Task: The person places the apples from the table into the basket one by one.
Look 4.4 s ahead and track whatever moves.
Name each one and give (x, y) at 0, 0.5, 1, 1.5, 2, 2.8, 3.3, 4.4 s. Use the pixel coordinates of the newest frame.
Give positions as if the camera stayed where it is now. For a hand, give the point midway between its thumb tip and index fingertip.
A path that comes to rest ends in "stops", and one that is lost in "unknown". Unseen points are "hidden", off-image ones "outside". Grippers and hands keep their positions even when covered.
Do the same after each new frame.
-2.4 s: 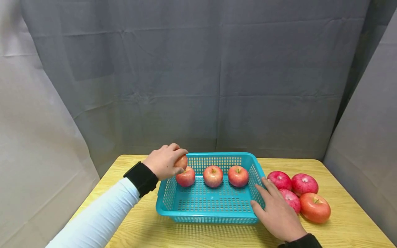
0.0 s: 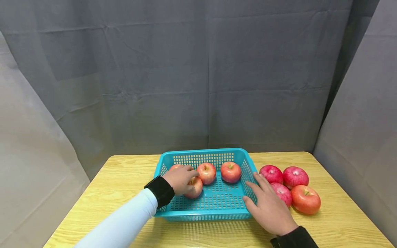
left hand: (203, 180) (191, 173) (174, 186) stops
right hand: (247, 187) (248, 187) (248, 186) (249, 185) (249, 184) (252, 183) (268, 183) (271, 194)

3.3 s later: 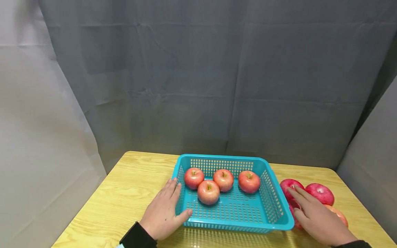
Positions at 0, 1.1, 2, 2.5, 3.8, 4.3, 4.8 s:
streaked crimson apple: (297, 214) (298, 213) (302, 194) (291, 181) (242, 188) (237, 195) (239, 195)
right hand: (291, 197) (293, 209) (300, 191) (286, 176) (239, 183) (235, 191) (237, 191)

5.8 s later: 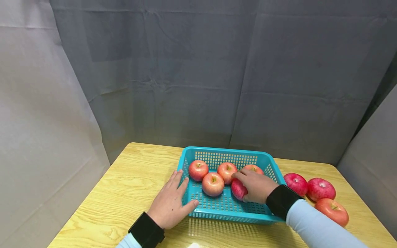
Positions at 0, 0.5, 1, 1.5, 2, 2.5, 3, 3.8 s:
deep red apple: (295, 185) (295, 185) (295, 185) (295, 185) (294, 185) (293, 185) (294, 185) (295, 171)
right hand: (241, 187) (246, 182) (265, 175) (284, 174) (293, 181) (293, 183) (294, 183) (293, 169)

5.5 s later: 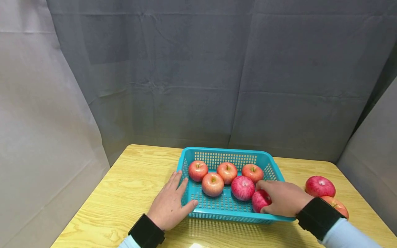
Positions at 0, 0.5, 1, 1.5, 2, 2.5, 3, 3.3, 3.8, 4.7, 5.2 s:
large orange-red apple: (333, 210) (333, 210) (333, 210) (333, 210) (333, 210) (333, 210) (333, 210) (329, 210) (331, 212) (312, 189) (278, 183)
right hand: (262, 200) (260, 200) (259, 201) (261, 198) (275, 185) (305, 192) (322, 200) (324, 203) (322, 205) (306, 185) (274, 180)

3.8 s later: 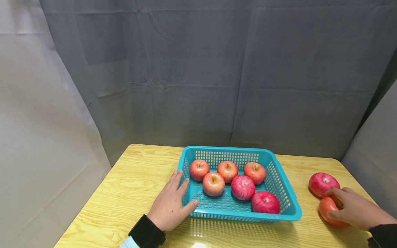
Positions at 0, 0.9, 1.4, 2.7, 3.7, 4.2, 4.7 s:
large orange-red apple: (336, 212) (315, 188) (280, 183) (230, 200) stops
right hand: (326, 204) (310, 184) (276, 180) (227, 198) (239, 190) (271, 177) (310, 178)

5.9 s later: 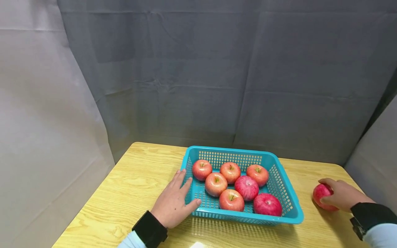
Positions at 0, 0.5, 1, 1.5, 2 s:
mottled crimson apple: (326, 197) (322, 192) (304, 175) (266, 169) hidden
right hand: (322, 190) (316, 182) (301, 171) (267, 168) unknown

